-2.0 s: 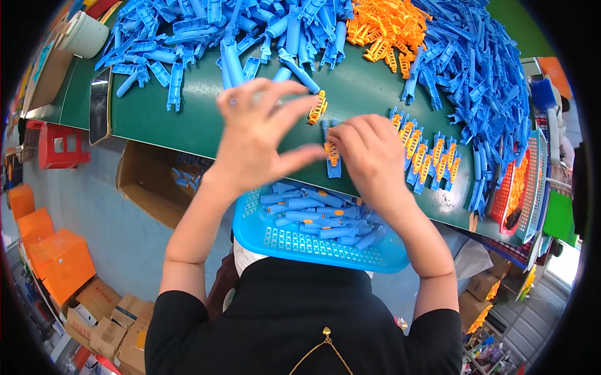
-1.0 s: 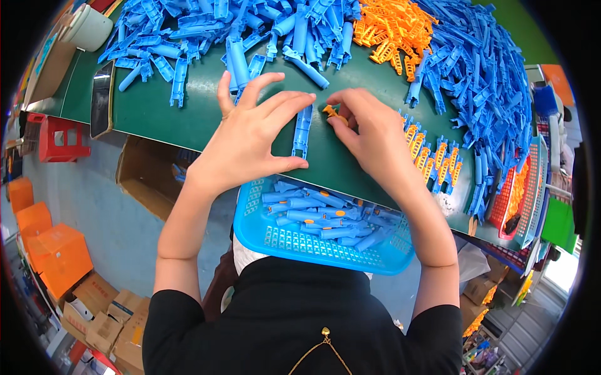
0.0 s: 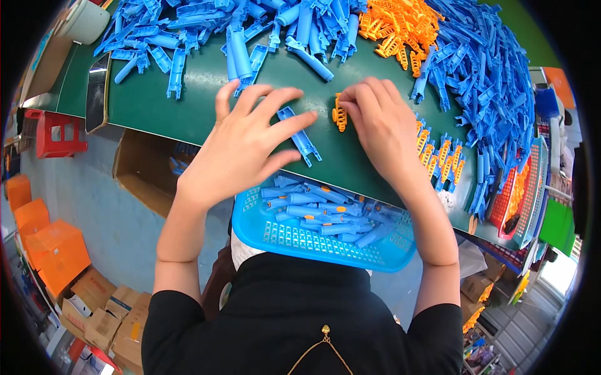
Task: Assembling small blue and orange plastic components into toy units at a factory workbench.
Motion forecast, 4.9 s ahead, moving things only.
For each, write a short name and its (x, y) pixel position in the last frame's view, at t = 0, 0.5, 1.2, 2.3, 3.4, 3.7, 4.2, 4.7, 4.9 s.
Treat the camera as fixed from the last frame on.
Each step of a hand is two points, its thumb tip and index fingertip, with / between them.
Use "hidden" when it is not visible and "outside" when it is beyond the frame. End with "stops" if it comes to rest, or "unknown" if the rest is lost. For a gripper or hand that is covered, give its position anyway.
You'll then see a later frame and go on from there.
blue plastic half shell: (300, 136) (319, 140) (320, 146) (337, 142) (367, 138) stops
orange ribbed insert: (340, 112) (346, 134) (320, 140) (337, 142) (368, 135) stops
blue plastic half shell: (311, 61) (311, 61) (311, 61) (310, 61) (305, 116) (304, 119) (306, 126) stops
orange ribbed insert: hidden hidden hidden hidden (345, 76) (341, 77) (336, 82) (334, 69) (354, 75)
left hand: (297, 155)/(301, 112) (319, 172)/(331, 97) (316, 170)/(335, 94) (312, 114)/(335, 76) (304, 147)/(301, 83) (305, 149)/(301, 83) (308, 157)/(308, 88) unknown
right hand: (347, 106)/(349, 100) (357, 124)/(360, 117) (331, 126)/(333, 119) (346, 133)/(345, 126) (355, 80)/(354, 72) (350, 79)/(348, 69) (356, 74)/(356, 68) (341, 79)/(343, 69) (356, 72)/(355, 63)

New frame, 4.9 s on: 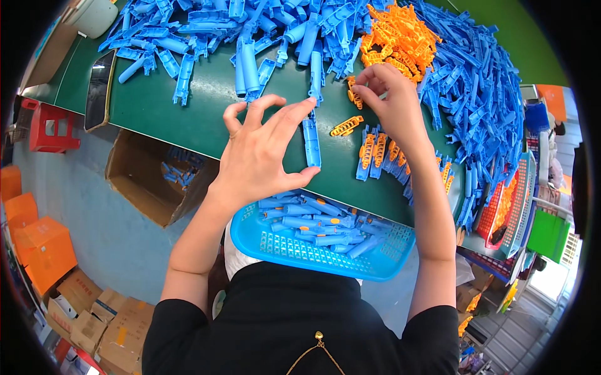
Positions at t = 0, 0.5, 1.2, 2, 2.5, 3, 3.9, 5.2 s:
blue plastic half shell: (311, 141) (310, 140) (308, 145) (364, 147) stops
orange ribbed insert: (355, 93) (344, 102) (309, 137) hidden hidden hidden hidden (366, 141)
blue plastic half shell: (316, 75) (316, 75) (316, 75) (310, 64) (301, 98) (291, 136) (310, 142) (351, 152)
orange ribbed insert: (347, 127) (347, 127) (347, 127) (358, 149) (325, 153) (324, 154) (309, 142) (352, 149)
blue plastic half shell: (250, 67) (250, 67) (250, 67) (250, 67) (250, 67) (250, 67) (250, 67) (307, 136)
left hand: (309, 168)/(314, 105) (308, 166)/(313, 102) (307, 169)/(313, 108) (296, 103)/(322, 83) (298, 93)/(310, 83) (282, 118)/(293, 97) (300, 147)/(300, 93) (294, 138)/(307, 102)
right hand: (357, 89)/(356, 80) (350, 92)/(352, 88) (342, 123)/(335, 109) (374, 140)/(362, 135) (323, 150)/(320, 130) (332, 148)/(333, 141) (321, 131)/(319, 123) (381, 96)/(384, 91)

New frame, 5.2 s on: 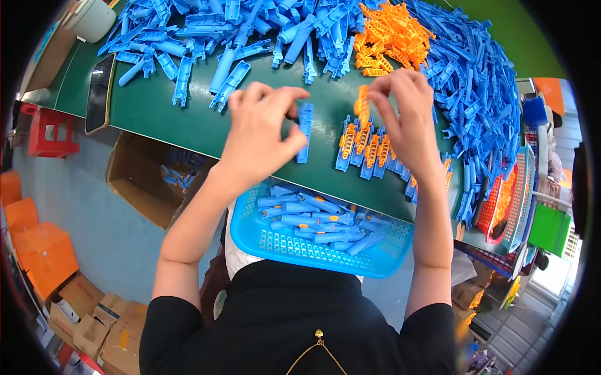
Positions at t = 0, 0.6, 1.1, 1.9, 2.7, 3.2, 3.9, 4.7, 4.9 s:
blue plastic half shell: (304, 133) (296, 135) (334, 152) stops
orange ribbed insert: (362, 105) (296, 133) (333, 149) stops
blue plastic half shell: (230, 84) (230, 84) (236, 82) (300, 108) (287, 108) (287, 119) (314, 143) (323, 144) (323, 144)
orange ribbed insert: hidden hidden hidden (382, 82) (337, 115) (291, 115) (314, 141) (323, 140) (323, 140)
blue plastic half shell: (223, 70) (223, 70) (223, 70) (223, 70) (223, 70) (223, 70) (225, 68) (296, 119) (291, 122)
left hand: (292, 137)/(304, 101) (298, 163)/(303, 94) (240, 103)/(233, 79) (295, 141)/(315, 90) (267, 106)/(292, 99) (294, 148)/(294, 74) (231, 79)/(223, 54) (290, 160)/(298, 87) (290, 156)/(297, 85)
right hand: (376, 93)/(379, 88) (306, 119)/(307, 109) (357, 128)/(352, 121) (381, 79)/(382, 72) (349, 102)/(352, 97) (302, 104)/(305, 96) (323, 131)/(320, 125) (365, 79)/(371, 68) (364, 74)/(370, 66)

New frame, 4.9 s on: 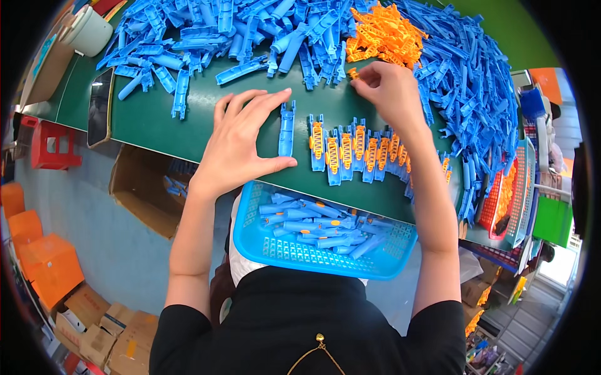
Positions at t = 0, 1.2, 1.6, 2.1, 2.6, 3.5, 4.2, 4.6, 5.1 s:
blue plastic half shell: (286, 130) (298, 142) (303, 141) (307, 157) stops
orange ribbed insert: (354, 75) (297, 138) (301, 137) (307, 153) stops
blue plastic half shell: (241, 70) (241, 70) (241, 70) (267, 108) (278, 123) (286, 153) (292, 149) stops
orange ribbed insert: hidden (377, 74) (377, 74) (376, 68) (370, 87) (286, 153) (293, 145) stops
blue plastic half shell: hidden hidden hidden (244, 61) (244, 61) (240, 70) (267, 105) (264, 108) (269, 109)
orange ribbed insert: hidden hidden hidden hidden hidden hidden (353, 75) (356, 77) (365, 88)
left hand: (288, 164)/(291, 94) (303, 166)/(303, 94) (304, 164)/(307, 94) (269, 131)/(265, 101) (283, 152)/(286, 86) (252, 92)/(249, 64) (272, 134)/(259, 87) (278, 130)/(265, 76) (269, 137)/(264, 76)
right hand: (358, 79)/(363, 69) (305, 122)/(310, 116) (304, 123)/(307, 116) (378, 71)/(379, 58) (373, 80)/(374, 77) (295, 140)/(297, 136) (355, 80)/(360, 68) (358, 82)/(362, 69) (367, 86)/(367, 79)

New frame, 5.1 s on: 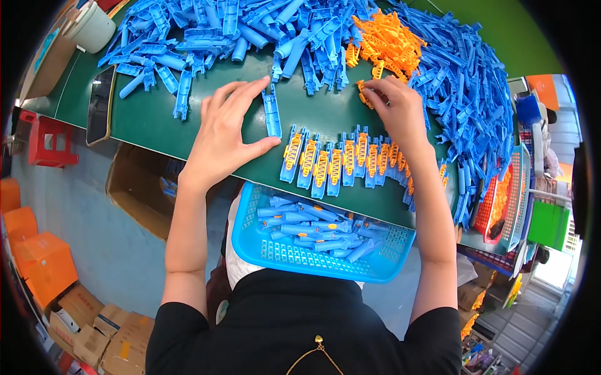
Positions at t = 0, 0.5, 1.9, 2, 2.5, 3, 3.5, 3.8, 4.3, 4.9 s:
blue plastic half shell: (271, 112) (274, 125) (270, 164) stops
orange ribbed insert: (365, 95) (273, 122) (269, 161) stops
blue plastic half shell: (183, 95) (183, 95) (184, 94) (184, 96) (264, 109) (270, 99) (283, 103) (279, 104) (278, 141) (380, 227)
orange ribbed insert: hidden (396, 87) (400, 88) (404, 81) (376, 105) (379, 107) (280, 100) (274, 100) (299, 155) (386, 239)
left hand: (270, 140)/(267, 80) (272, 149)/(274, 84) (201, 106)/(191, 86) (190, 102)/(183, 90) (248, 117)/(253, 111) (274, 115)/(254, 77) (287, 126)/(275, 78) (283, 125)/(272, 69) (292, 159)/(286, 131) (364, 219)/(370, 229)
right hand: (367, 92)/(367, 86) (282, 108)/(285, 100) (399, 81)/(399, 73) (390, 77)/(393, 68) (380, 102)/(374, 93) (381, 101)/(383, 96) (283, 87)/(286, 80) (281, 88)/(282, 81) (307, 149)/(309, 138) (450, 165)/(450, 148)

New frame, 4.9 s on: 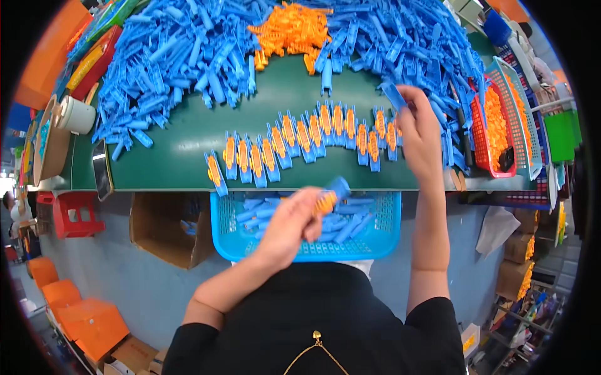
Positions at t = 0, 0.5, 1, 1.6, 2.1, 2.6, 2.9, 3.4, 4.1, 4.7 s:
blue plastic half shell: (331, 195) (351, 204) (327, 183) (313, 186) (310, 183) (311, 190) (313, 194) (315, 205) (311, 196) (311, 211)
orange ribbed insert: (325, 202) (350, 211) (334, 193) (323, 195) hidden hidden hidden hidden hidden (309, 216)
blue plastic cover shell: (393, 97) (373, 173) (348, 173) (330, 176) (318, 179) (315, 185) (315, 189) (315, 199) (311, 191) (309, 206)
left hand: (314, 192)/(331, 202) (345, 196)/(358, 195) (333, 198)/(326, 172) (318, 189)/(307, 160) (318, 188)/(307, 165) (306, 182)/(301, 168) (306, 192)/(301, 177) (313, 217)/(303, 198) (323, 204)/(318, 184) (302, 184)/(322, 207)
right hand: (400, 108)/(393, 91) (355, 188)/(351, 173) (357, 182)/(352, 158) (335, 195)/(331, 169) (324, 196)/(320, 172) (314, 213)/(316, 177) (317, 206)/(328, 184) (324, 214)/(331, 190) (330, 195)/(329, 184) (318, 207)/(316, 175)

